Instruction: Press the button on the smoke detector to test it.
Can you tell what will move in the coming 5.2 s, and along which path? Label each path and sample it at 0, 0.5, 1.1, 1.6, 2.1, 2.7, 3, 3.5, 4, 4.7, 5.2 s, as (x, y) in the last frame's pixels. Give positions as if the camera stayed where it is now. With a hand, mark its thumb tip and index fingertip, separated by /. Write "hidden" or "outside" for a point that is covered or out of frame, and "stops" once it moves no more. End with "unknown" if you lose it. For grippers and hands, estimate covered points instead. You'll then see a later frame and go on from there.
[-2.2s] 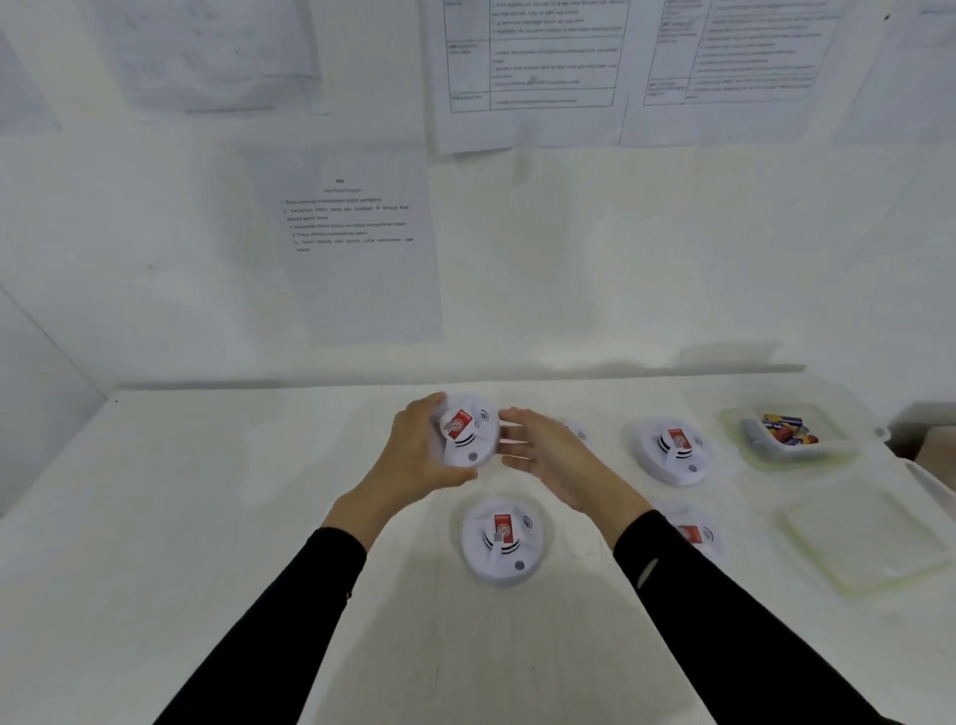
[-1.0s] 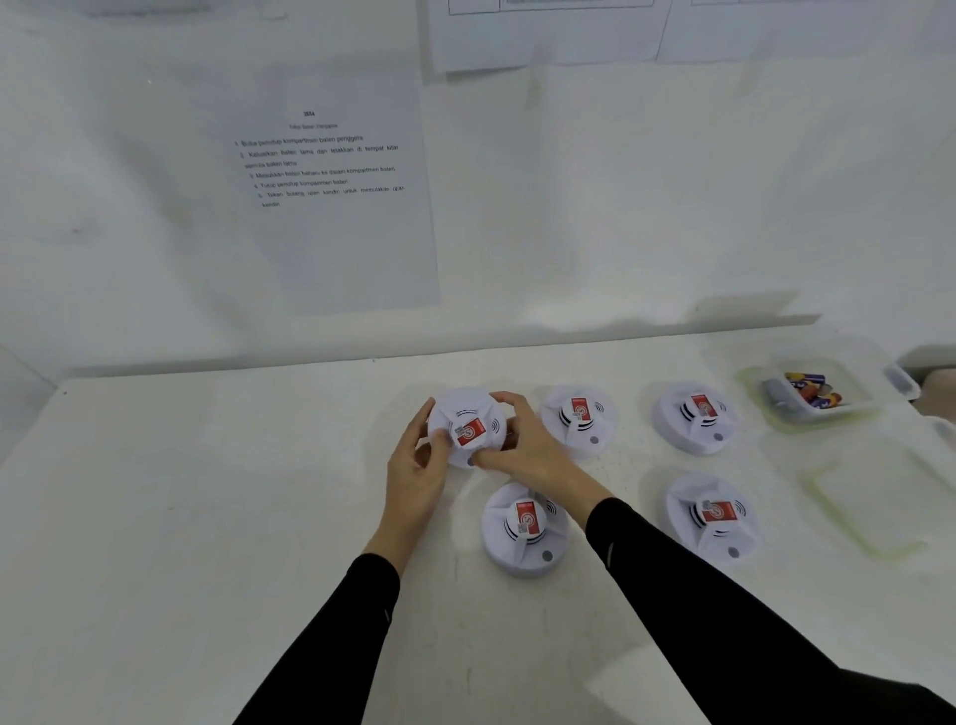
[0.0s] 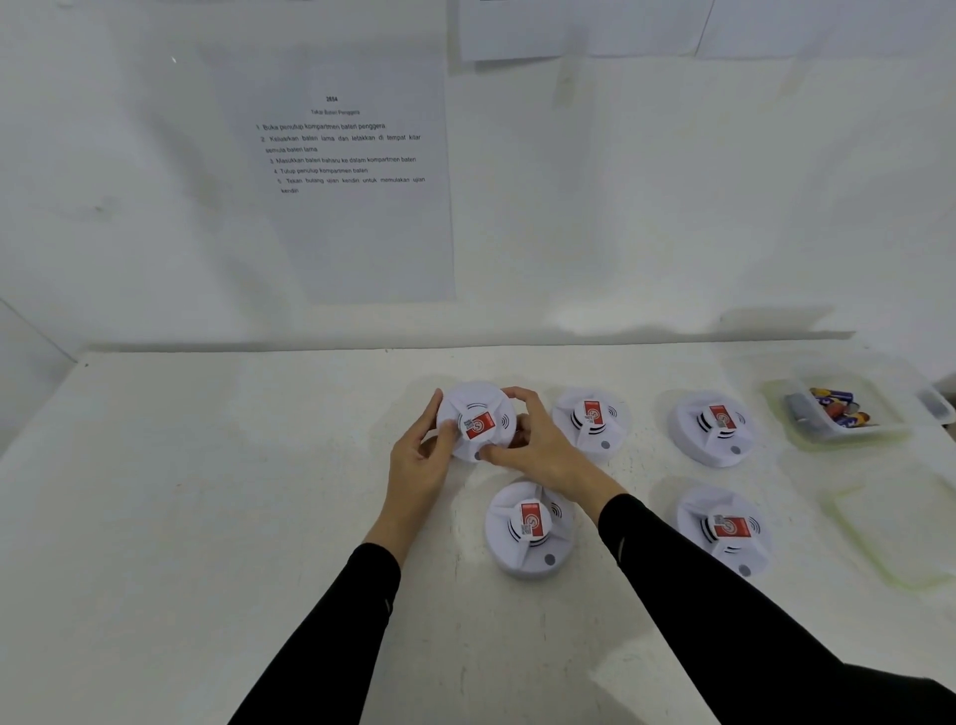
left hand: (451, 421)/(441, 390) (452, 422)/(445, 392) (452, 421)/(447, 399) (452, 420)/(446, 398) (451, 421)/(446, 397) (451, 419)/(447, 396) (451, 421)/(446, 396) (451, 420)/(447, 395) (447, 422)/(442, 397) (422, 424)/(416, 404) (557, 425)/(558, 422)
right hand: (480, 454)/(497, 395) (480, 454)/(496, 396) (512, 412)/(498, 401) (512, 414)/(498, 401) (513, 415)/(499, 401) (512, 414)/(498, 399) (513, 415)/(499, 401) (513, 415)/(499, 401) (494, 424)/(493, 401) (530, 420)/(515, 408) (606, 437)/(615, 423)

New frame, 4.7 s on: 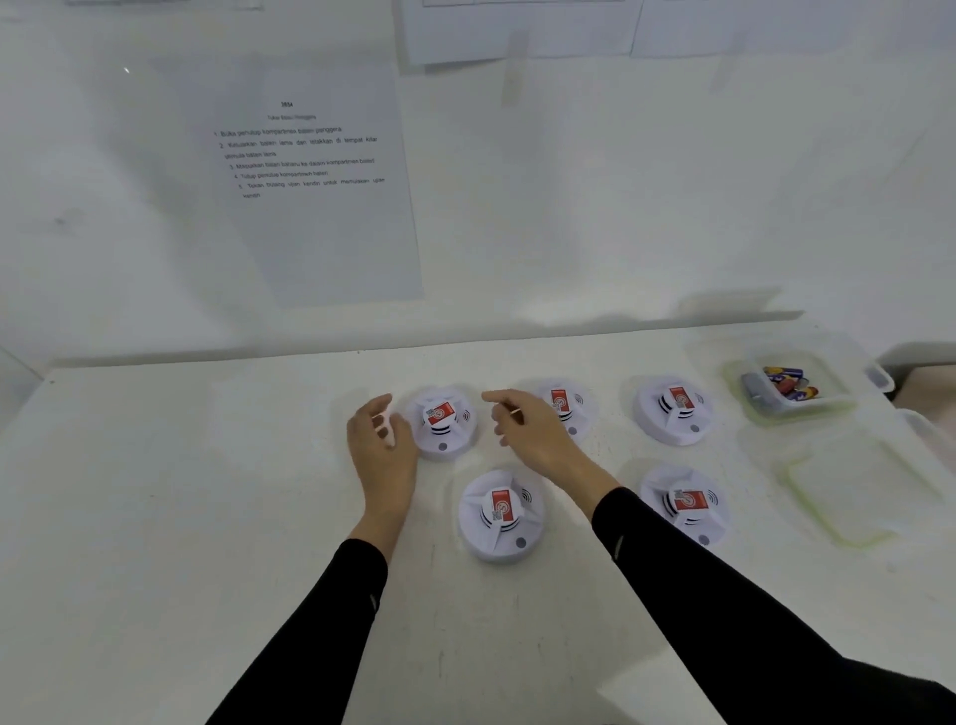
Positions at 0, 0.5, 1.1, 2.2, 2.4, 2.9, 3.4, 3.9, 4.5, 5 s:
left hand: (395, 417)/(388, 399) (526, 411)/(528, 408) (549, 408)/(539, 377) (542, 410)/(535, 377) stops
right hand: (499, 407)/(485, 397) (572, 419)/(582, 406) (579, 437)/(583, 379) (569, 429)/(574, 372) (571, 428)/(575, 371) (593, 408)/(580, 372) stops

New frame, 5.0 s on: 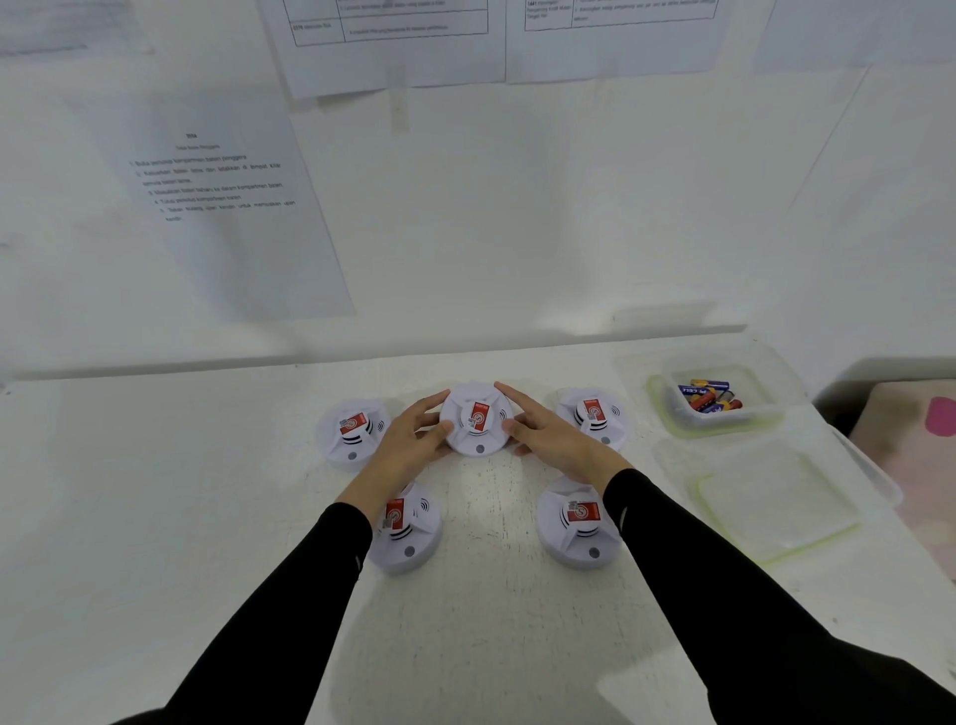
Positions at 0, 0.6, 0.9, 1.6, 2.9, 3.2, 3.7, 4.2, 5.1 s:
left hand: (450, 424)/(449, 395) (452, 422)/(451, 396) (451, 434)/(448, 412) (541, 407)/(540, 395) (581, 426)/(561, 391) stops
right hand: (503, 419)/(495, 384) (505, 419)/(495, 387) (505, 422)/(500, 399) (618, 431)/(627, 409) (605, 434)/(618, 400) (605, 432)/(617, 399) (617, 428)/(619, 399) stops

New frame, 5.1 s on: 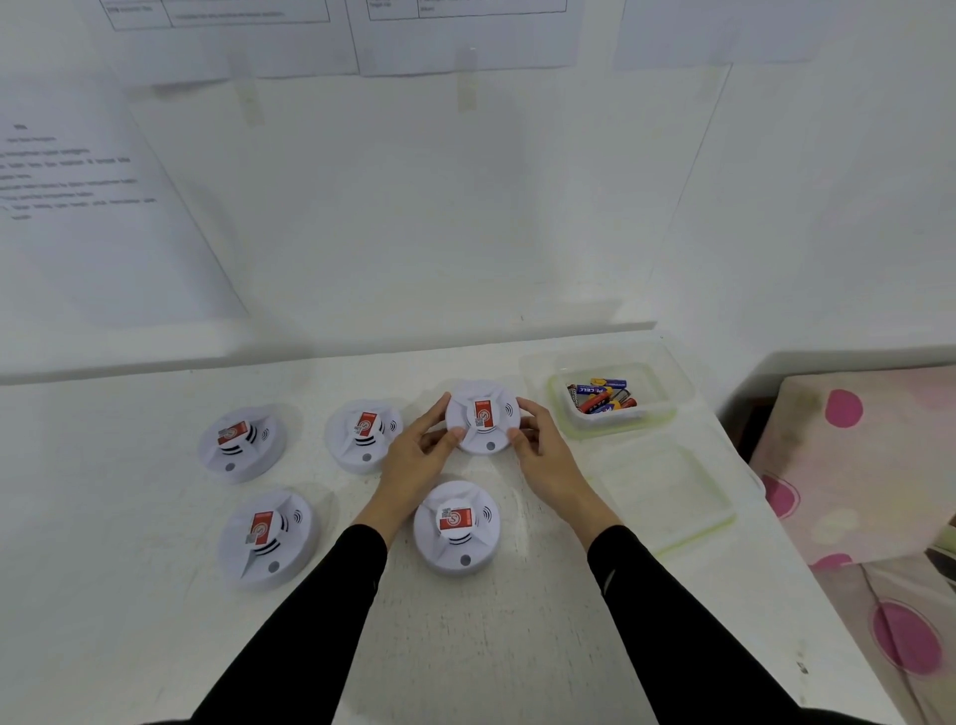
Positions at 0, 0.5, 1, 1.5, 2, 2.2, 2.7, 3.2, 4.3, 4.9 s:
left hand: (465, 431)/(448, 396) (463, 431)/(449, 401) (464, 428)/(449, 400) (421, 520)/(408, 485) (428, 547)/(418, 501) stops
right hand: (513, 429)/(513, 402) (514, 429)/(518, 402) (514, 430)/(521, 408) (470, 532)/(499, 488) (464, 574)/(494, 498) (462, 575)/(485, 499) (463, 572)/(485, 499) (463, 571)/(485, 498) (478, 563)/(486, 500) (478, 563)/(486, 500)

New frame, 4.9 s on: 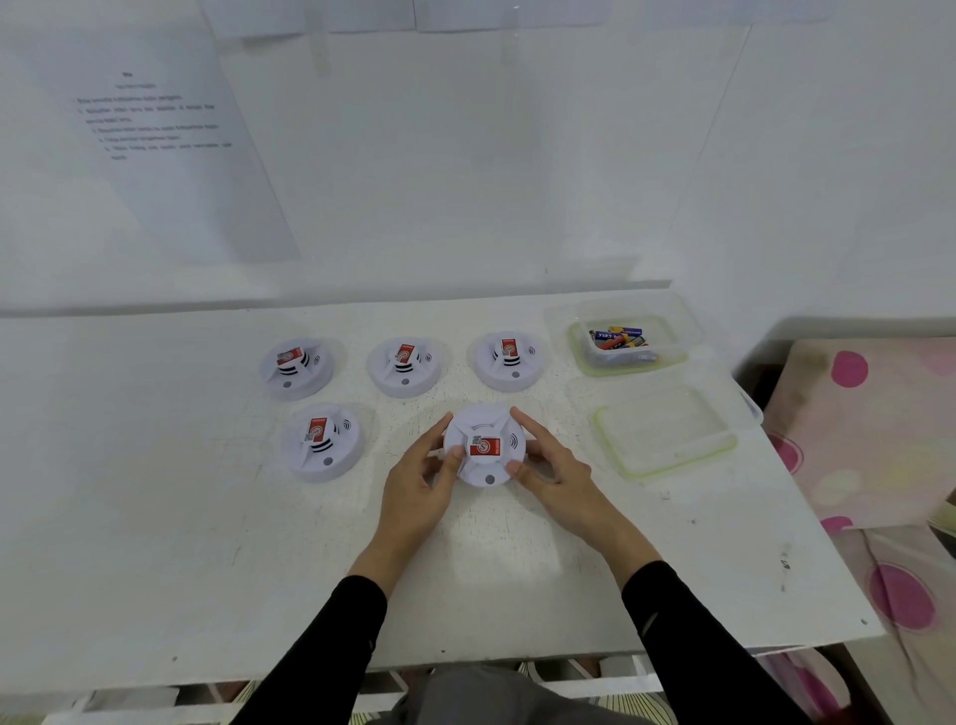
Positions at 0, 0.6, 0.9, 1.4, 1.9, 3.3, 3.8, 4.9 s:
left hand: (460, 445)/(451, 413) (459, 446)/(451, 413) (460, 447)/(451, 414) (460, 446)/(452, 412) (459, 446)/(451, 412) (315, 432)/(317, 406) (284, 452)/(281, 422) (275, 463)/(273, 425)
right hand: (504, 459)/(512, 409) (502, 456)/(512, 408) (502, 457)/(512, 408) (502, 459)/(512, 408) (504, 459)/(512, 408) (386, 436)/(360, 420) (326, 462)/(347, 442) (306, 484)/(337, 424)

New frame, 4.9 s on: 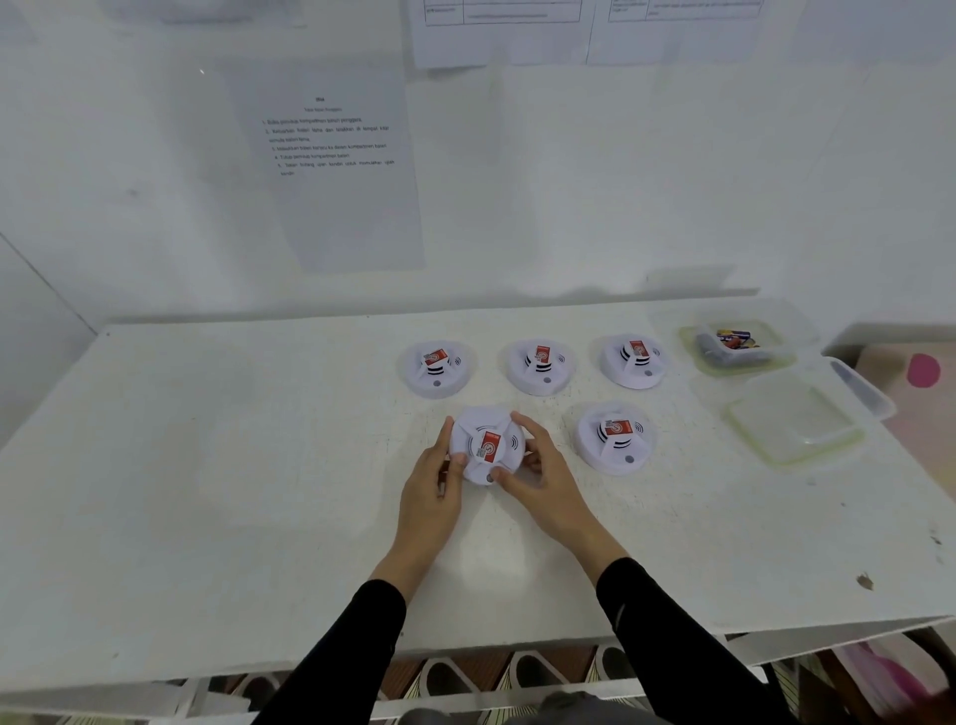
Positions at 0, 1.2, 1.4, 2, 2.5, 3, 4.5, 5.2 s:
right hand: (491, 472)/(510, 417) (490, 471)/(509, 415) (491, 470)/(509, 415) (490, 472)/(507, 416) (499, 464)/(508, 416) (519, 455)/(513, 417) (519, 452)/(514, 415) (520, 446)/(517, 429)

